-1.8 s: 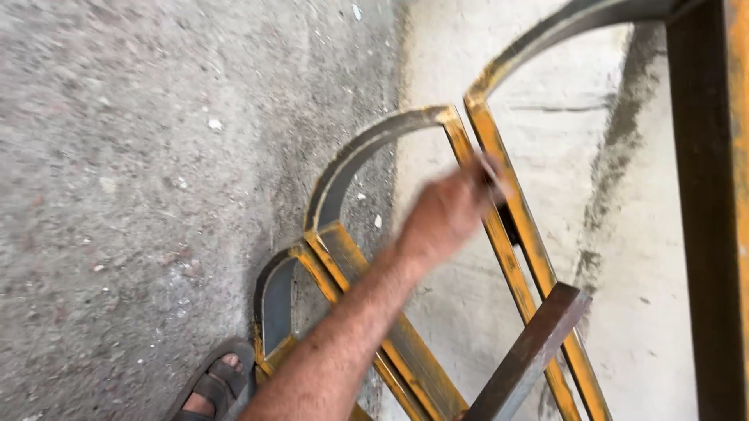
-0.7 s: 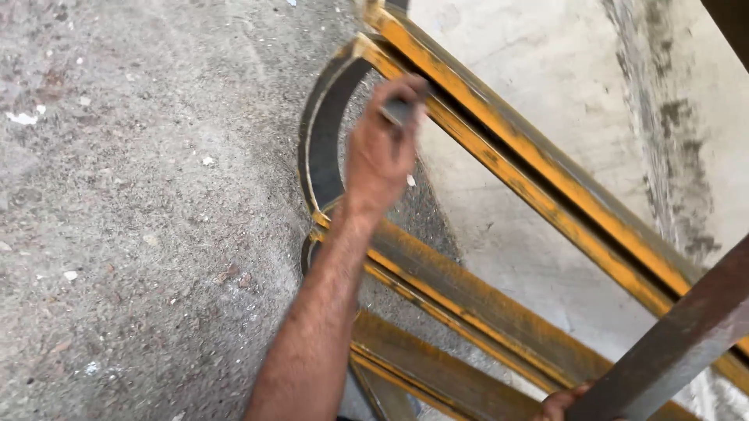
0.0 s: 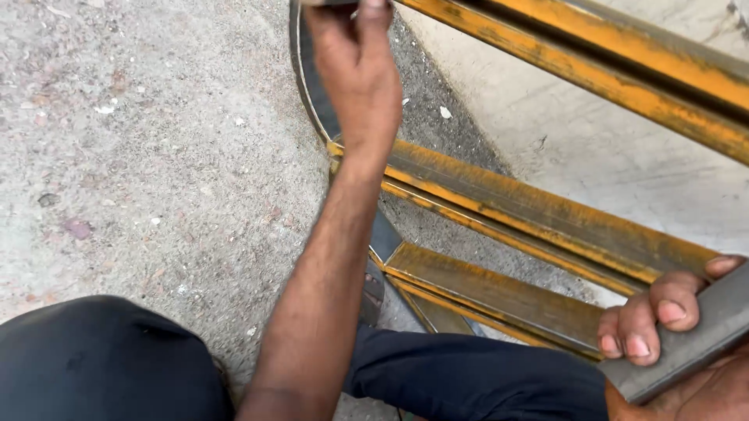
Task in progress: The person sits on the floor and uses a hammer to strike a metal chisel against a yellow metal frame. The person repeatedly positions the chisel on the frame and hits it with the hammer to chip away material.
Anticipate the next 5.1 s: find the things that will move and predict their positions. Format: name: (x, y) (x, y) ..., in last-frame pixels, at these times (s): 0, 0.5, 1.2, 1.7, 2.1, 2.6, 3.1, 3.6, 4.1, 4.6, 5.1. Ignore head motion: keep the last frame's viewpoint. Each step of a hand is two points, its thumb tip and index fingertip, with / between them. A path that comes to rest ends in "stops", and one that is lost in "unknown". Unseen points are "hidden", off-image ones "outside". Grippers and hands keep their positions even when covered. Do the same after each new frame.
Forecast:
flat metal chisel: (334, 3) (364, 29) (405, 63) (450, 61) (495, 75) (493, 57) (564, 120) (552, 111) (569, 106) (690, 169) (635, 161)
rusty square steel tube: (708, 322) (714, 376) outside outside outside outside outside outside outside outside outside
left hand: outside (333, 23)/(326, 18) (407, 71)/(395, 58) (468, 59)/(450, 54) (520, 75)/(506, 70) (515, 56)/(505, 50) (597, 125)/(588, 110) (569, 105)/(554, 100) (584, 104)/(570, 96) (711, 183)/(704, 160) (654, 168)/(652, 151)
right hand: outside/(709, 289) outside/(734, 326) outside/(737, 328) outside/(730, 321) outside/(737, 314) outside outside outside outside/(712, 294) outside outside/(710, 280)

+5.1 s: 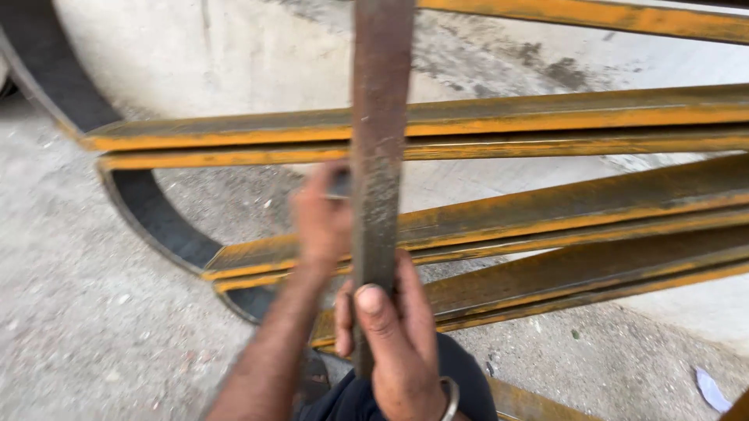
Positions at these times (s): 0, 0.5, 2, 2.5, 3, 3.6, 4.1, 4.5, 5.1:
flat metal chisel: (339, 182) (215, 296) hidden (105, 194) (62, 210) (81, 200) (91, 199) (28, 203) (94, 201)
rusty square steel tube: (378, 158) (466, 312) hidden (370, 303) (348, 203) (330, 202) (336, 219) (328, 223) (333, 199)
left hand: (353, 180)/(346, 169) (226, 320)/(212, 311) (134, 234)/(146, 239) (97, 192)/(110, 193) (17, 226)/(31, 217) (67, 200)/(72, 196) (87, 197)/(85, 196) (26, 205)/(23, 210) (70, 202)/(67, 200)
right hand: (368, 292)/(356, 261) (502, 302)/(459, 294) unknown

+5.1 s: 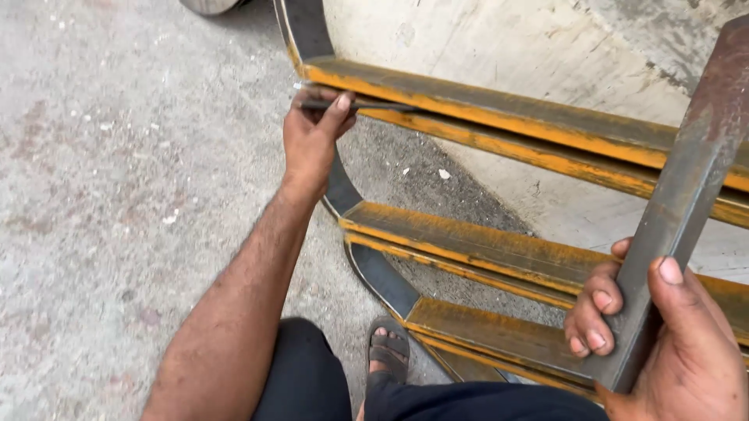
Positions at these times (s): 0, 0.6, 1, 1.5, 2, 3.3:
flat metal chisel: (357, 106) (282, 95) (317, 88) (265, 99) (336, 134) (323, 160)
rusty square steel tube: (681, 201) (677, 211) (657, 231) (646, 259) (634, 278) outside
left hand: (344, 99)/(336, 97) (281, 96)/(269, 93) (318, 81)/(310, 82) (272, 92)/(260, 94) (352, 143)/(331, 141) (326, 169)/(313, 164)
right hand: (669, 265)/(619, 259) (673, 267)/(620, 258) (670, 266)/(616, 266) (672, 254)/(619, 264) (648, 259)/(614, 264) outside

